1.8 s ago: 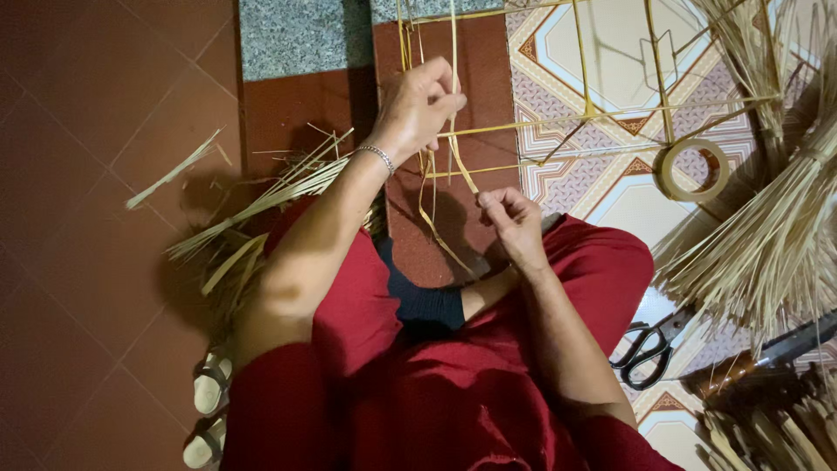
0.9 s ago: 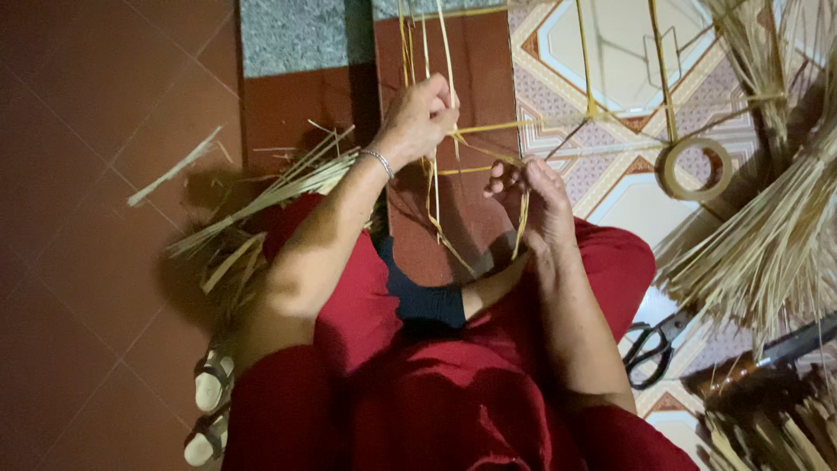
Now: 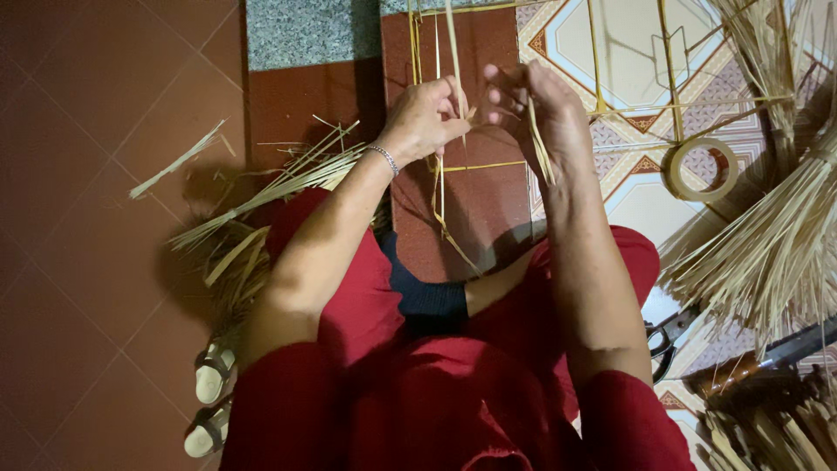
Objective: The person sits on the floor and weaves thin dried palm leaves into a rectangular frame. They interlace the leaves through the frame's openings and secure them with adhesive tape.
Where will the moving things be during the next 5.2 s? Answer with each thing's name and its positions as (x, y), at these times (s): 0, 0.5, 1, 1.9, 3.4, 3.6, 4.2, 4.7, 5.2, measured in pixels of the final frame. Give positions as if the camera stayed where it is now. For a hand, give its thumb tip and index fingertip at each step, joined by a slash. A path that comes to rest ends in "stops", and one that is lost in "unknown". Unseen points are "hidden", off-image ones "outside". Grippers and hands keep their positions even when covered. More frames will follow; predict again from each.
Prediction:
flat dried palm leaf strip: (530, 111) (488, 137) (456, 157) (469, 148) (500, 126) (490, 119) (480, 142) (483, 145) (475, 159)
thin dried palm strand: (455, 55) (456, 69) (455, 73) (452, 61) (463, 59) (469, 55) (476, 71) (444, 72) (452, 60)
left hand: (465, 124)/(460, 112) (463, 123)/(467, 118) (462, 118)/(464, 118) (465, 123)/(472, 105) (460, 140)/(473, 104) (461, 139)/(474, 111) (465, 138)/(472, 133) (450, 101)/(457, 98) (459, 119)/(476, 111)
right hand: (531, 59)/(516, 78) (488, 148)/(482, 151) (460, 155)/(457, 155) (475, 157)/(473, 161) (498, 137)/(501, 131) (498, 105)/(507, 99) (483, 153)/(490, 145) (493, 162)/(488, 154) (514, 178)/(518, 174)

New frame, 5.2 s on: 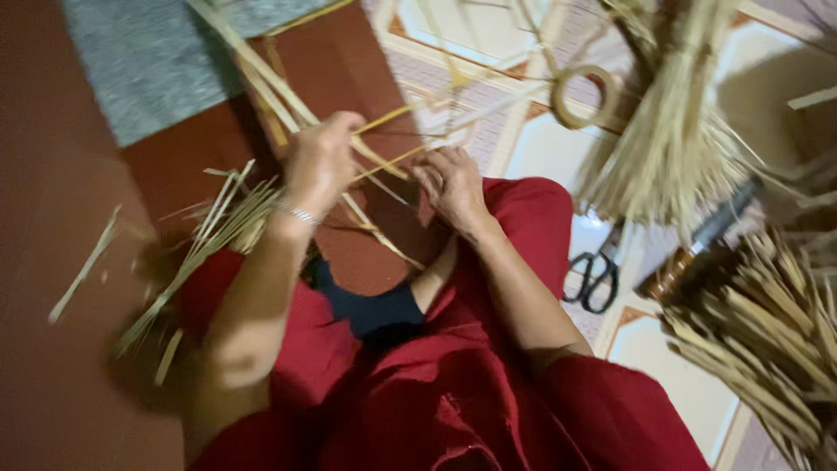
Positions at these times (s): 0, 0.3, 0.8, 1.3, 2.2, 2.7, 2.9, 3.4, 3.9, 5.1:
flat dried palm leaf strip: (382, 162) (379, 173) (379, 173) (379, 173) (379, 173) (379, 173) (379, 173) (373, 144) (376, 147) (428, 152)
thin dried palm strand: (281, 89) (297, 81) (317, 91) (311, 83) (275, 82) stops
thin dried palm strand: hidden hidden hidden (548, 206) (441, 241) (271, 163) (223, 102) (315, 79) (333, 77) (340, 89)
left hand: (347, 131)/(361, 118) (343, 131)/(352, 123) (348, 135)/(355, 126) (346, 136)/(353, 130) (437, 245)/(428, 256) (273, 146)/(284, 143) (169, 68)/(170, 46) (286, 40)/(293, 36) (352, 106)/(346, 106) (353, 104)/(353, 106)
right hand: (426, 169)/(427, 163) (583, 163)/(593, 165) (599, 202)/(599, 204) (526, 231)/(524, 237) (331, 346)/(336, 335) (409, 173)/(409, 157) (385, 150)/(387, 116) (383, 154)/(390, 156) (387, 154)/(386, 157) (416, 114)/(406, 123)

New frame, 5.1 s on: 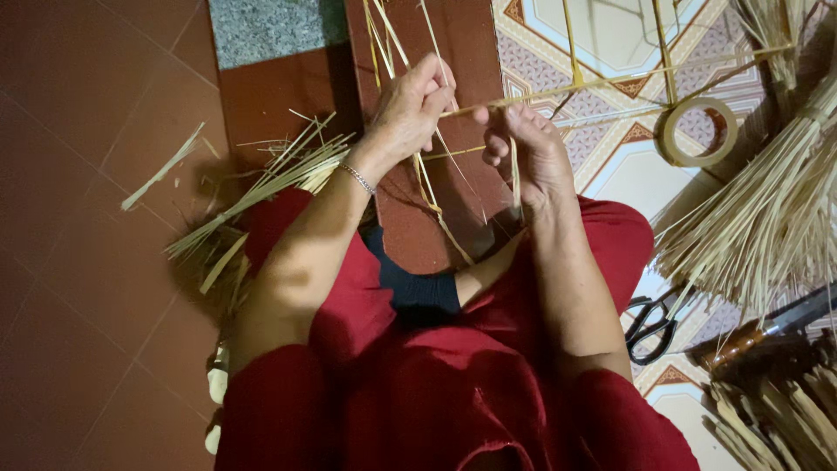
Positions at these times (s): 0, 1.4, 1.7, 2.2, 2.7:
flat dried palm leaf strip: (514, 150) (459, 136) (457, 135) (488, 164) (482, 97)
thin dried palm strand: (442, 68) (447, 65) (436, 62) (442, 62) (468, 59)
left hand: (451, 86)/(449, 88) (451, 113)/(454, 114) (456, 114)/(456, 111) (441, 127)/(465, 84) (461, 127)/(459, 102)
right hand: (514, 109)/(500, 116) (442, 153)/(467, 142) (450, 152)/(458, 149) (486, 149)/(478, 131) (488, 81)/(496, 77)

